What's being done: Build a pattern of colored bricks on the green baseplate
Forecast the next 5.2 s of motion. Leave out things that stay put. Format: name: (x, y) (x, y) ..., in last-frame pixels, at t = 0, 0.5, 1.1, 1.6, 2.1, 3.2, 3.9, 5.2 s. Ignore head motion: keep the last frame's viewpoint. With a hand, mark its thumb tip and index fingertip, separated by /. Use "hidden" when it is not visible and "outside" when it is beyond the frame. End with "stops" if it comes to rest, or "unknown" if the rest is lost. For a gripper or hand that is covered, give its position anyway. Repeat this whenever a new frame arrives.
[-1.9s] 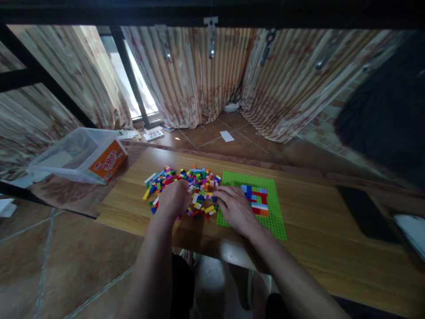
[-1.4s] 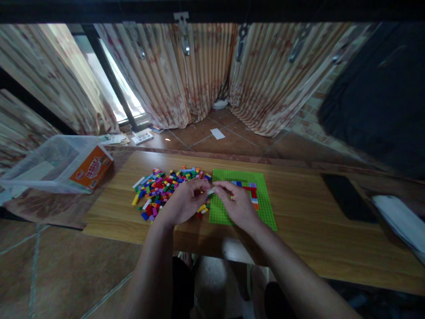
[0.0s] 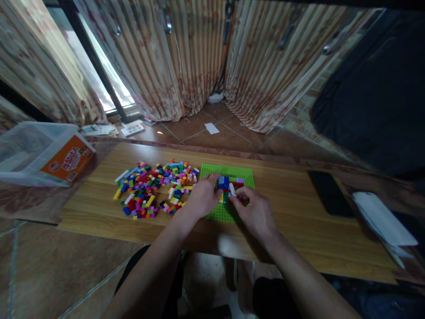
left hand: (219, 190)/(221, 177) (228, 187)/(222, 177) (231, 185)/(223, 183) (229, 185)/(223, 184) (206, 165)/(207, 163) (152, 158)/(153, 156) (90, 166)/(88, 163) (121, 161)/(118, 158)
right hand: (232, 196)/(233, 199) (230, 199)/(228, 199) (231, 198)/(228, 198) (229, 198)/(228, 199) (248, 183)/(244, 186) (190, 204)/(185, 202) (177, 202)/(173, 204) (200, 177)/(200, 176)

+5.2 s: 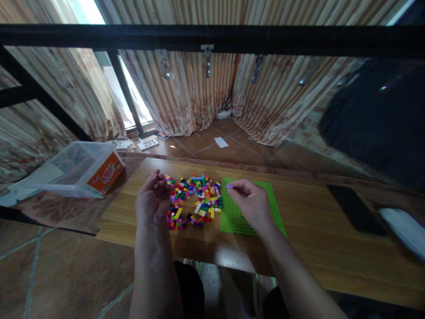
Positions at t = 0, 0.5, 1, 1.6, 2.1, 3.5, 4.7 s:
small lilac brick: (229, 186) (258, 200) stops
left hand: (159, 175)/(158, 172) (185, 176)/(185, 171) (188, 177)/(188, 172) (188, 177)/(189, 172) (187, 177)/(187, 172) (181, 178)/(181, 174) (151, 179)/(151, 176)
right hand: (230, 190)/(229, 189) (263, 203)/(257, 202) (261, 202)/(255, 202) (261, 202)/(256, 204) (260, 192)/(264, 186) (222, 213)/(216, 211) (175, 219)/(174, 210)

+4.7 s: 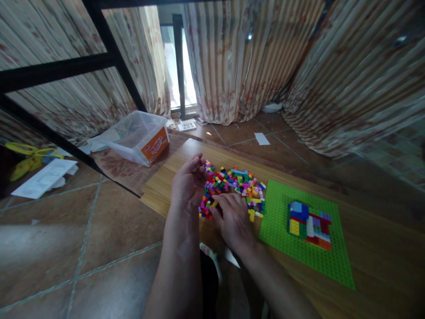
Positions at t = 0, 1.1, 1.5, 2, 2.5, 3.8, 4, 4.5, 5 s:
small yellow brick: (215, 204) (338, 201) (354, 225) (327, 222) (323, 221) (322, 225) stops
left hand: (199, 159)/(200, 155) (228, 163)/(232, 158) (286, 178)/(288, 175) (318, 188)/(316, 184) (314, 187)/(312, 183) (301, 183)/(300, 180) (291, 179)/(293, 176) (226, 162)/(228, 157) (216, 161)/(216, 157)
right hand: (211, 207)/(211, 197) (343, 206)/(332, 194) (364, 229)/(350, 222) (333, 227)/(327, 220) (317, 224)/(316, 220) (345, 218)/(336, 222) (374, 215)/(358, 218) (346, 212)/(332, 213) (264, 220)/(255, 219)

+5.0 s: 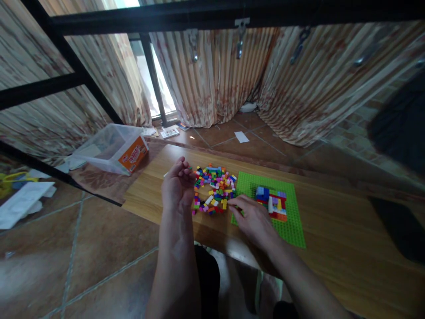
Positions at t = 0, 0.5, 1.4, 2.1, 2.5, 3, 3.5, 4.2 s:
left hand: (184, 162)/(183, 159) (184, 164)/(185, 158) (169, 165)/(167, 161) (170, 165)/(167, 161) (160, 165)/(157, 161) (154, 166)/(152, 162) (162, 165)/(160, 161) (164, 165)/(162, 161)
right hand: (232, 206)/(226, 207) (211, 214)/(209, 208) (226, 199)/(221, 198) (205, 209)/(201, 199) (208, 204)/(205, 203) (217, 191)/(215, 184) (220, 185)/(220, 185) (219, 187)/(219, 186)

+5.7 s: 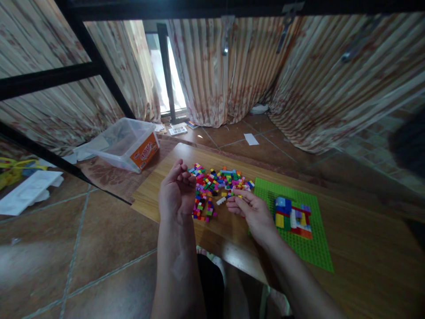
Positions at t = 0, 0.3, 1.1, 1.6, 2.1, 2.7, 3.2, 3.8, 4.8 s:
short white brick: (221, 201) (221, 201) (221, 201) (221, 200) (235, 194) (305, 197) (312, 215) (308, 216) (307, 216)
left hand: (182, 167)/(180, 162) (182, 167)/(180, 161) (181, 166)/(178, 162) (181, 167)/(178, 162) (181, 167)/(179, 162) (215, 167)/(216, 162) (286, 202)/(282, 197) (287, 212)/(283, 204) (285, 212)/(284, 204)
right hand: (233, 196)/(232, 191) (237, 196)/(235, 190) (234, 198)/(224, 192) (223, 201)/(218, 201) (237, 192)/(234, 190) (305, 199)/(296, 196) (315, 217)/(309, 217) (315, 212)/(305, 220) (310, 208)/(307, 223)

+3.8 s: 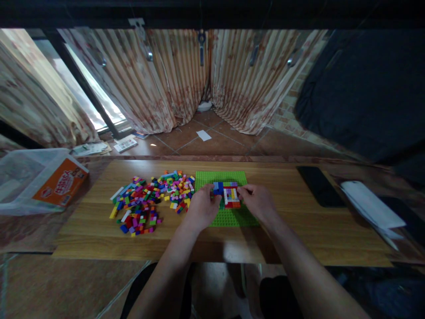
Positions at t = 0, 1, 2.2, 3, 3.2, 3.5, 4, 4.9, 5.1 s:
light blue brick: hidden hidden hidden hidden hidden (160, 177) (202, 179) (196, 175) (204, 177)
small dark blue brick: hidden hidden hidden hidden hidden hidden (207, 180) (250, 187) (245, 190)
left hand: (218, 196)/(217, 190) (217, 196)/(217, 190) (159, 182)/(164, 175) (160, 186)/(164, 183) (160, 185)/(163, 183) (157, 180)/(159, 179) (200, 187)/(198, 186) (199, 182)/(194, 182) (206, 184)/(201, 186)
right hand: (239, 187)/(236, 196) (235, 185)/(239, 198) (231, 181)/(235, 191) (231, 179)/(234, 190) (231, 179)/(233, 189) (228, 179)/(231, 190) (207, 181)/(207, 184) (249, 187)/(251, 193) (241, 193)/(247, 200)

